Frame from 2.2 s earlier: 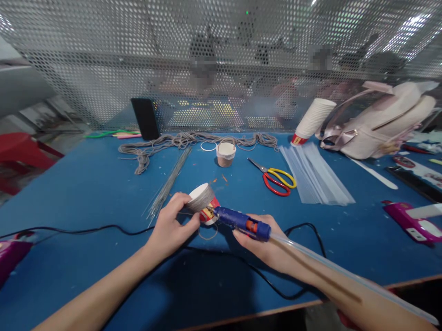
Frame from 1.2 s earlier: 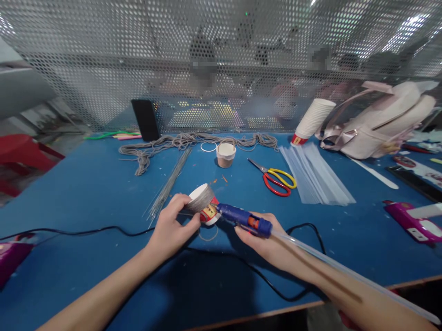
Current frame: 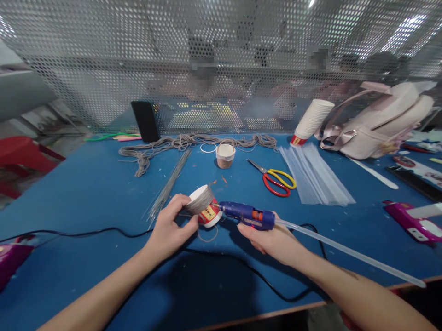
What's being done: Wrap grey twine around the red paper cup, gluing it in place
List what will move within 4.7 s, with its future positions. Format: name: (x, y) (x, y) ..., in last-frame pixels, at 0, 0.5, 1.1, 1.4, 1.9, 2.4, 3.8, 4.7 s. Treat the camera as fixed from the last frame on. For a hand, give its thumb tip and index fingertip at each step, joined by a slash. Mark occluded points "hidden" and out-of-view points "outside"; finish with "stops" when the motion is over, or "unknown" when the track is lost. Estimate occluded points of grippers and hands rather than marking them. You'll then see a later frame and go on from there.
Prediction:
red paper cup wrapped with grey twine: (205, 206) (201, 202) (194, 193) (187, 185) (182, 184) (189, 192) (197, 210) (197, 211)
blue hot glue gun: (246, 214) (250, 217) (238, 216) (245, 215) (260, 213) stops
left hand: (195, 213)/(196, 211) (192, 208)/(190, 206) (187, 205)/(184, 201) (179, 202)/(177, 198) (177, 200)/(172, 201) (183, 204)/(181, 202) (194, 213)/(191, 217) (191, 213)/(187, 218)
right hand: (238, 226)/(258, 240) (249, 229)/(249, 221) (258, 216)/(240, 208) (215, 212)/(207, 195) (189, 221)/(195, 208) (199, 210)/(194, 203) (204, 206)/(206, 213) (204, 205)/(207, 211)

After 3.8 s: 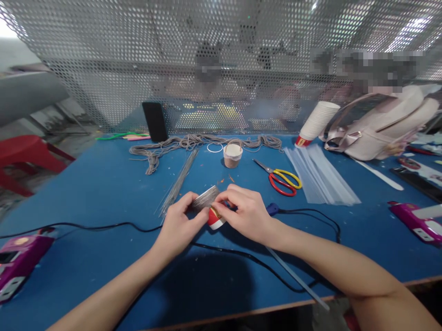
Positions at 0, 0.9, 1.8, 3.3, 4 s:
left hand: (206, 209)/(204, 213) (204, 209)/(200, 213) (205, 208)/(197, 213) (204, 209)/(198, 213) (193, 205)/(196, 206)
right hand: (216, 202)/(217, 208) (216, 201)/(218, 207) (217, 202)/(220, 208) (219, 198)/(222, 203) (215, 209)/(219, 190)

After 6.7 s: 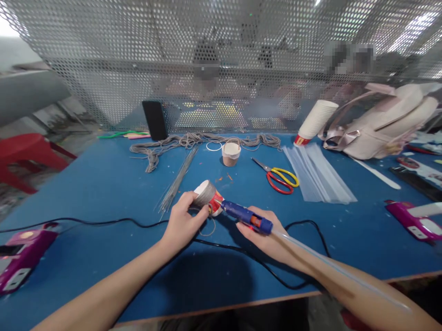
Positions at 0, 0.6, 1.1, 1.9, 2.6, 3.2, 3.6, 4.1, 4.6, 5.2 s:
red paper cup wrapped with grey twine: (209, 198) (209, 198) (210, 198) (210, 200) (210, 201) (211, 201) (211, 202) (198, 186) (192, 182) (193, 186)
blue hot glue gun: (245, 217) (240, 222) (241, 222) (246, 217) (250, 213) (252, 213) (254, 212) (243, 214) (252, 211) (267, 207)
left hand: (205, 205)/(202, 207) (207, 205)/(204, 208) (206, 205)/(204, 208) (206, 207)/(205, 209) (205, 209)/(203, 209) (204, 209)/(202, 209) (204, 209)/(202, 208) (194, 197)/(190, 196) (191, 199)/(189, 200) (189, 198)/(187, 203)
right hand: (240, 225)/(245, 228) (234, 229)/(239, 231) (237, 231)/(242, 232) (238, 224)/(250, 233) (242, 221)/(258, 229) (243, 221)/(259, 228) (244, 218)/(261, 227) (260, 218)/(247, 212) (223, 214)/(216, 200) (213, 205)/(215, 199)

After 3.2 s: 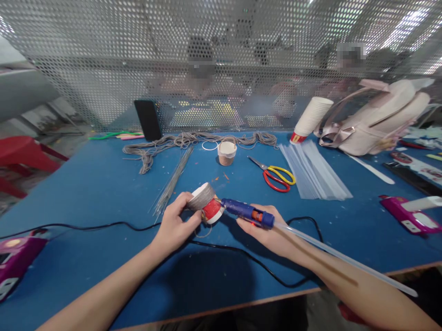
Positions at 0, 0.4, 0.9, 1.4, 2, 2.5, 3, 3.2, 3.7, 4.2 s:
red paper cup wrapped with grey twine: (206, 202) (207, 203) (193, 187) (186, 184) (186, 187) (198, 198) (201, 204) (201, 204) (201, 206) (202, 209)
blue hot glue gun: (247, 213) (249, 212) (239, 214) (250, 210) (264, 205) stops
left hand: (199, 211)/(197, 210) (199, 210)/(198, 209) (188, 198)/(184, 198) (185, 201)/(183, 202) (182, 200)/(180, 205) (197, 207)/(196, 206) (198, 211)/(199, 210) (200, 210)/(200, 210) (198, 209)/(196, 212) (199, 208)/(197, 212)
right hand: (239, 221)/(255, 229) (240, 219)/(257, 227) (256, 217)/(244, 211) (218, 215)/(211, 201) (208, 206)/(210, 200) (208, 204)/(205, 207) (210, 202)/(210, 208) stops

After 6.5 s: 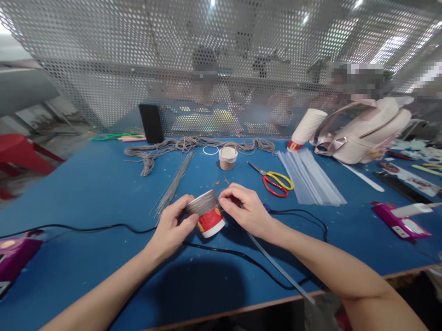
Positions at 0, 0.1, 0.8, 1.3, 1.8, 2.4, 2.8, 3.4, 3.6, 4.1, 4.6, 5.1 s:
red paper cup wrapped with grey twine: (207, 212) (207, 213) (211, 213) (212, 210) (213, 214) (196, 176) (197, 176) (208, 182) (204, 185) (213, 193) (217, 198) (215, 196)
blue hot glue gun: (265, 208) (265, 208) (265, 208) (265, 208) (265, 208) (265, 208) (265, 208) (240, 213) (244, 207) (261, 205) (261, 208) (259, 209)
left hand: (197, 214)/(197, 216) (199, 213)/(198, 217) (206, 212)/(204, 210) (210, 211)/(211, 204) (208, 215)/(211, 208) (196, 190)/(192, 186) (194, 185)/(191, 181) (208, 188)/(205, 184) (202, 191)/(199, 189) (211, 204)/(206, 201) (214, 207)/(210, 208) (213, 206)/(210, 207)
right hand: (220, 201)/(221, 206) (219, 206)/(218, 200) (216, 213)/(211, 199) (215, 212)/(207, 202) (218, 210)/(212, 199) (232, 302)/(212, 260) (266, 221)/(246, 205) (257, 214)/(240, 208) (257, 212)/(244, 203) (247, 221)/(248, 223) (245, 219)/(249, 219) (244, 222)/(252, 227)

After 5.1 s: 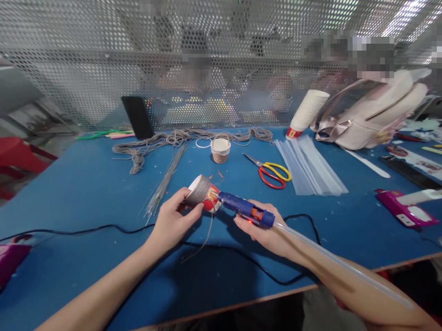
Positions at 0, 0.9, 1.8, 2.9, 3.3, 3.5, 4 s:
red paper cup wrapped with grey twine: (204, 193) (212, 201) (205, 192) stops
blue hot glue gun: (246, 209) (238, 204) (252, 203) (240, 217) (241, 220) stops
left hand: (202, 204)/(199, 204) (216, 214)/(214, 214) (205, 203)/(201, 202) (204, 204)/(201, 206) stops
right hand: (235, 220)/(243, 224) (227, 218)/(230, 208) (240, 210)/(246, 215) (231, 225)/(246, 229) (232, 226)/(247, 232) (232, 228)/(247, 232) (233, 230)/(248, 232)

